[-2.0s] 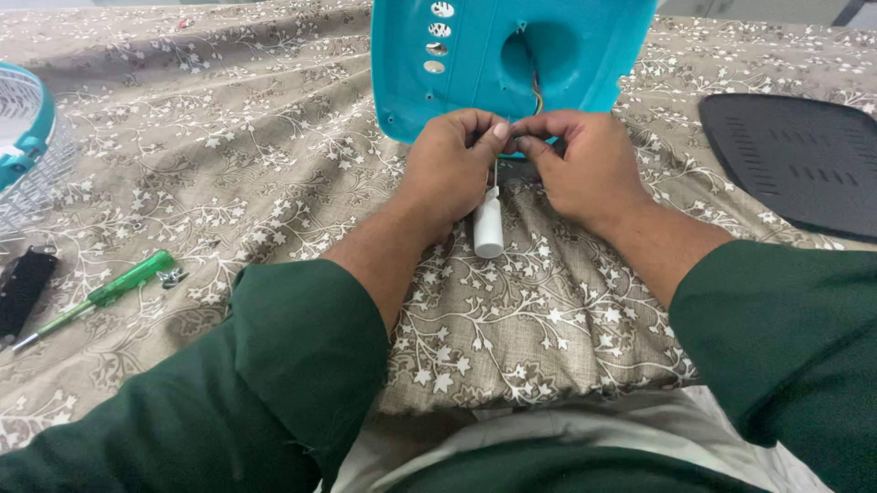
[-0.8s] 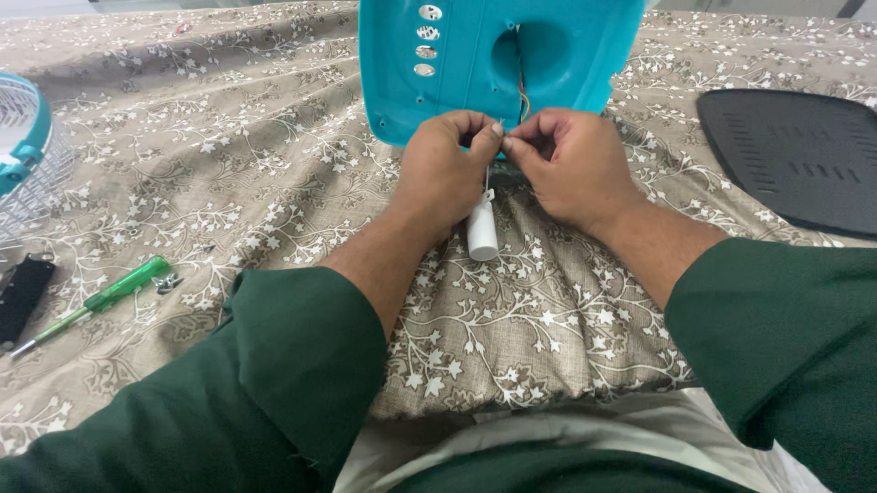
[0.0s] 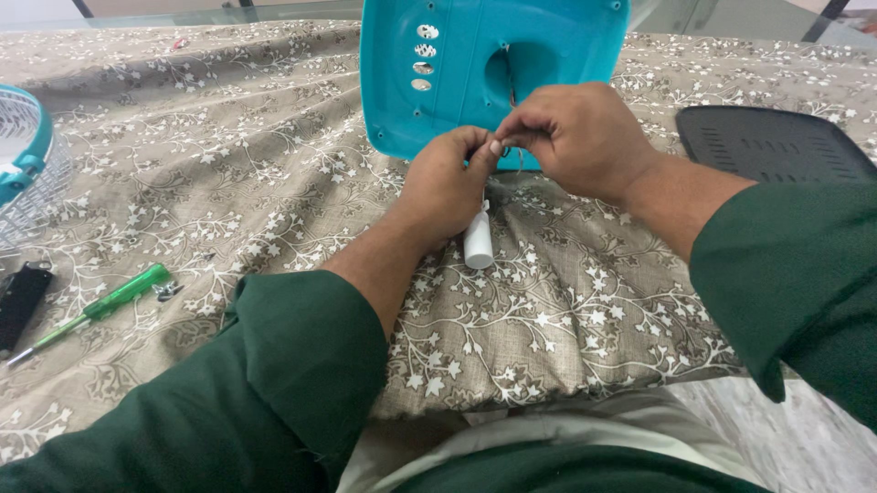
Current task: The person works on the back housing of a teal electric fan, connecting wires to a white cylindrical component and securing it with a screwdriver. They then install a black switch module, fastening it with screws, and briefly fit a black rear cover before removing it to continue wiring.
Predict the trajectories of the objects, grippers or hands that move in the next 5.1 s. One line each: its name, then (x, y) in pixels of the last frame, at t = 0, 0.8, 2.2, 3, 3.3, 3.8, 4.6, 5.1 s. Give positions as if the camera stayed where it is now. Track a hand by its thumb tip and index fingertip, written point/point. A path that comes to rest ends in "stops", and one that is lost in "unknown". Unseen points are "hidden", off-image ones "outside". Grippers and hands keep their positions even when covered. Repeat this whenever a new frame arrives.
thin fan wires: (514, 101) (520, 115) (510, 140) (519, 115) (514, 100) (514, 97) (514, 101) (518, 109)
left hand: (500, 146)/(498, 157) (513, 153)/(509, 149) (501, 154)/(496, 156) (506, 155)/(499, 153) stops
right hand: (506, 141)/(504, 135) (519, 143)/(524, 159) (520, 148)/(510, 117) (520, 133)/(521, 146) (517, 151)/(508, 138) (509, 148)/(519, 144) (511, 159)/(517, 149) (541, 138)/(528, 142)

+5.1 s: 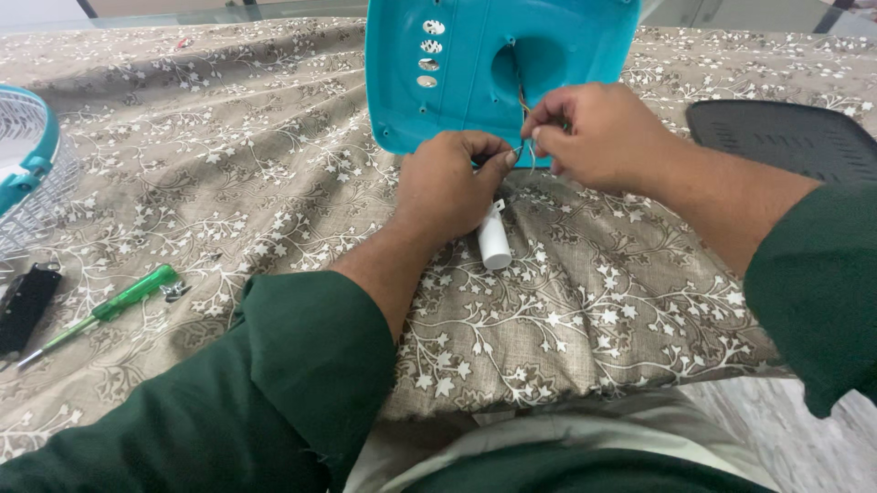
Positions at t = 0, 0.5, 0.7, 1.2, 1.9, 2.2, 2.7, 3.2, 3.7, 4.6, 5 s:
left hand: (514, 160)/(505, 156) (515, 165)/(505, 161) (513, 163)/(506, 159) (510, 167)/(503, 152) (465, 293)/(453, 269) (111, 330)/(109, 311) (162, 324)/(142, 302) (166, 324)/(145, 300) (147, 318)/(148, 290) (186, 326)/(168, 298) (171, 302)/(168, 297)
right hand: (548, 136)/(535, 141) (516, 161)/(519, 147) (510, 147)/(523, 157) (549, 135)/(564, 169) (524, 214)/(553, 219) (517, 218)/(545, 230) (308, 335)/(320, 290) (219, 310)/(234, 296) (226, 323)/(241, 307) (220, 321)/(232, 288) (222, 307)/(232, 276)

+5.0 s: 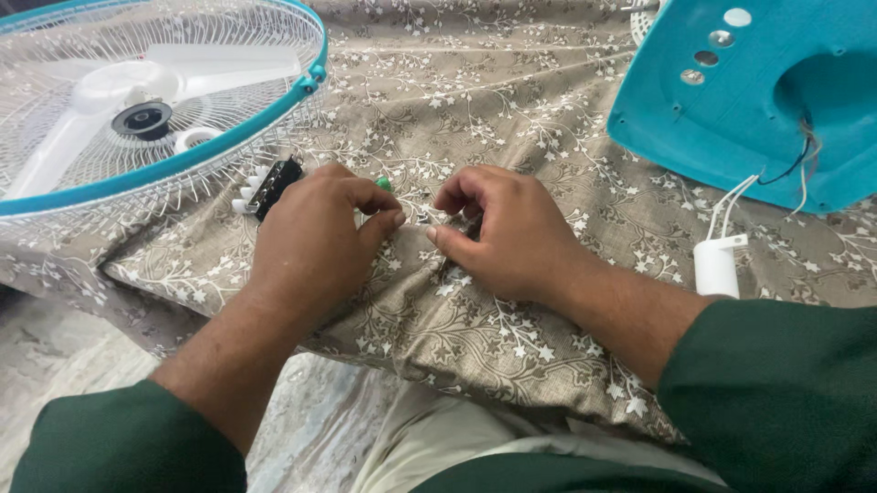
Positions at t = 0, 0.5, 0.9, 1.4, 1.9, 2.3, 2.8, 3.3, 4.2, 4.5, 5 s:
white cylindrical capacitor: (715, 267) (715, 267) (715, 267) (715, 267) (715, 267) (715, 267) (715, 267) (731, 289) (799, 82) (814, 72) (808, 83)
small metal screw: hidden (500, 194) (842, 207) hidden hidden hidden hidden hidden hidden (831, 281) (831, 281)
small metal screw: hidden hidden hidden hidden hidden (418, 198) (727, 228) (850, 277) outside outside outside
left hand: (397, 216)/(391, 210) (494, 187)/(495, 217) (714, 305)/(656, 242) (628, 238)/(598, 222) (418, 226)/(408, 215) (414, 210)/(403, 204) (719, 234)/(716, 225) (774, 258)/(734, 219) (793, 104)/(826, 51) (813, 89)/(823, 38) (785, 94)/(820, 36)
right hand: (434, 235)/(447, 210) (509, 213)/(515, 191) (858, 223)/(858, 217) (839, 283)/(848, 272) (820, 291)/(818, 278) (822, 290)/(819, 275) (822, 299)/(834, 244) (851, 291)/(868, 289) outside outside outside

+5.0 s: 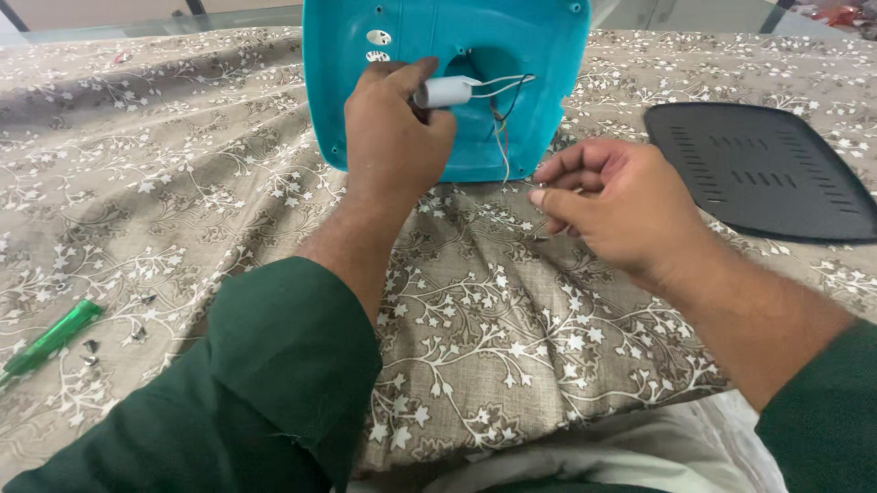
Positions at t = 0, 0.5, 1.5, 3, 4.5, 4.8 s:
white cylindrical capacitor: (444, 93) (433, 78) (431, 77) (448, 94) (466, 106) (443, 82)
small metal screw: (537, 186) (476, 71) (450, 56) (469, 77) hidden hidden
left hand: (436, 104)/(433, 55) (421, 80)/(409, 51) (407, 69)/(398, 51) (442, 93)/(429, 73) (462, 109)/(445, 86) (431, 76)/(414, 53)
right hand: (537, 196)/(540, 185) (478, 77)/(486, 70) (450, 61)/(455, 55) (469, 79)/(476, 73) (504, 128)/(503, 137) (487, 158)/(485, 159)

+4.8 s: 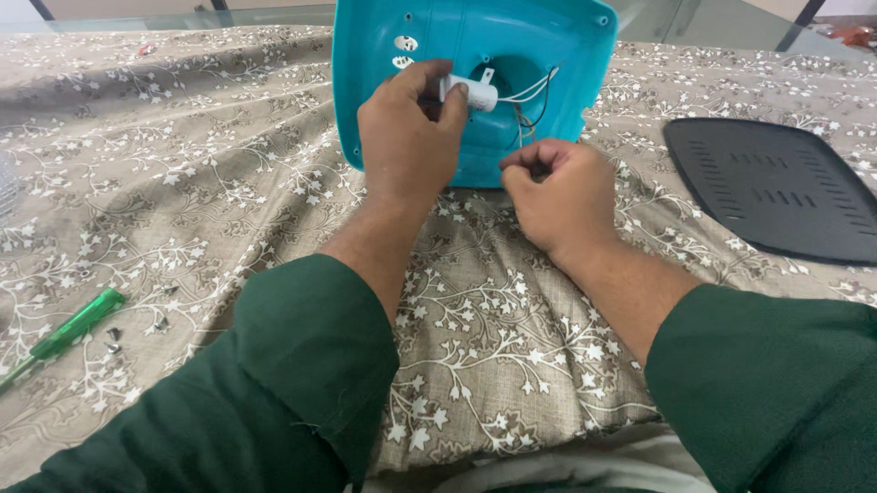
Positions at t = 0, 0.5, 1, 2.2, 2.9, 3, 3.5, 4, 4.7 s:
left hand: (462, 87)/(445, 65) (452, 87)/(436, 85) (458, 95)/(448, 76) (445, 89)/(436, 71) (442, 78)/(432, 63) (442, 79)/(433, 63) (447, 89)/(433, 69) (454, 95)/(435, 73) (444, 220)/(430, 207)
right hand: (512, 170)/(509, 171) (507, 174)/(510, 170) (516, 165)/(518, 156) (484, 80)/(494, 77) (480, 65)/(476, 56) (478, 67)/(474, 55) (482, 74)/(479, 56) (494, 114)/(522, 75) (454, 240)/(470, 235)

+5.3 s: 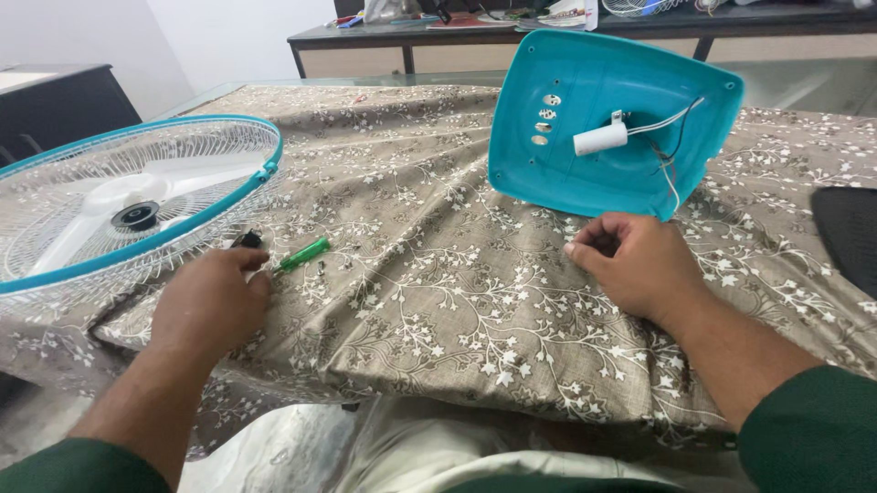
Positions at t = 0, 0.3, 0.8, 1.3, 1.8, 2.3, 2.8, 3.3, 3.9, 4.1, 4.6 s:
green-handled screwdriver: (288, 262) (288, 255) (540, 231) (658, 179) (658, 153) (650, 167) (636, 164) (639, 161) (637, 158) (632, 161) (630, 167)
left hand: (266, 281)/(263, 259) (266, 265)/(269, 260) (514, 220)/(523, 218) (614, 102)/outside (610, 115)/(621, 22) (613, 111)/(621, 25) stops
right hand: (570, 252)/(586, 250) (574, 250)/(589, 250) (574, 221)/(563, 249) (673, 191)/(672, 182) (660, 152)/(668, 153) (656, 148)/(648, 158) (637, 136)/(633, 148) (634, 127)/(631, 146) (631, 125)/(625, 139) (631, 123)/(619, 133) (635, 131)/(625, 139)

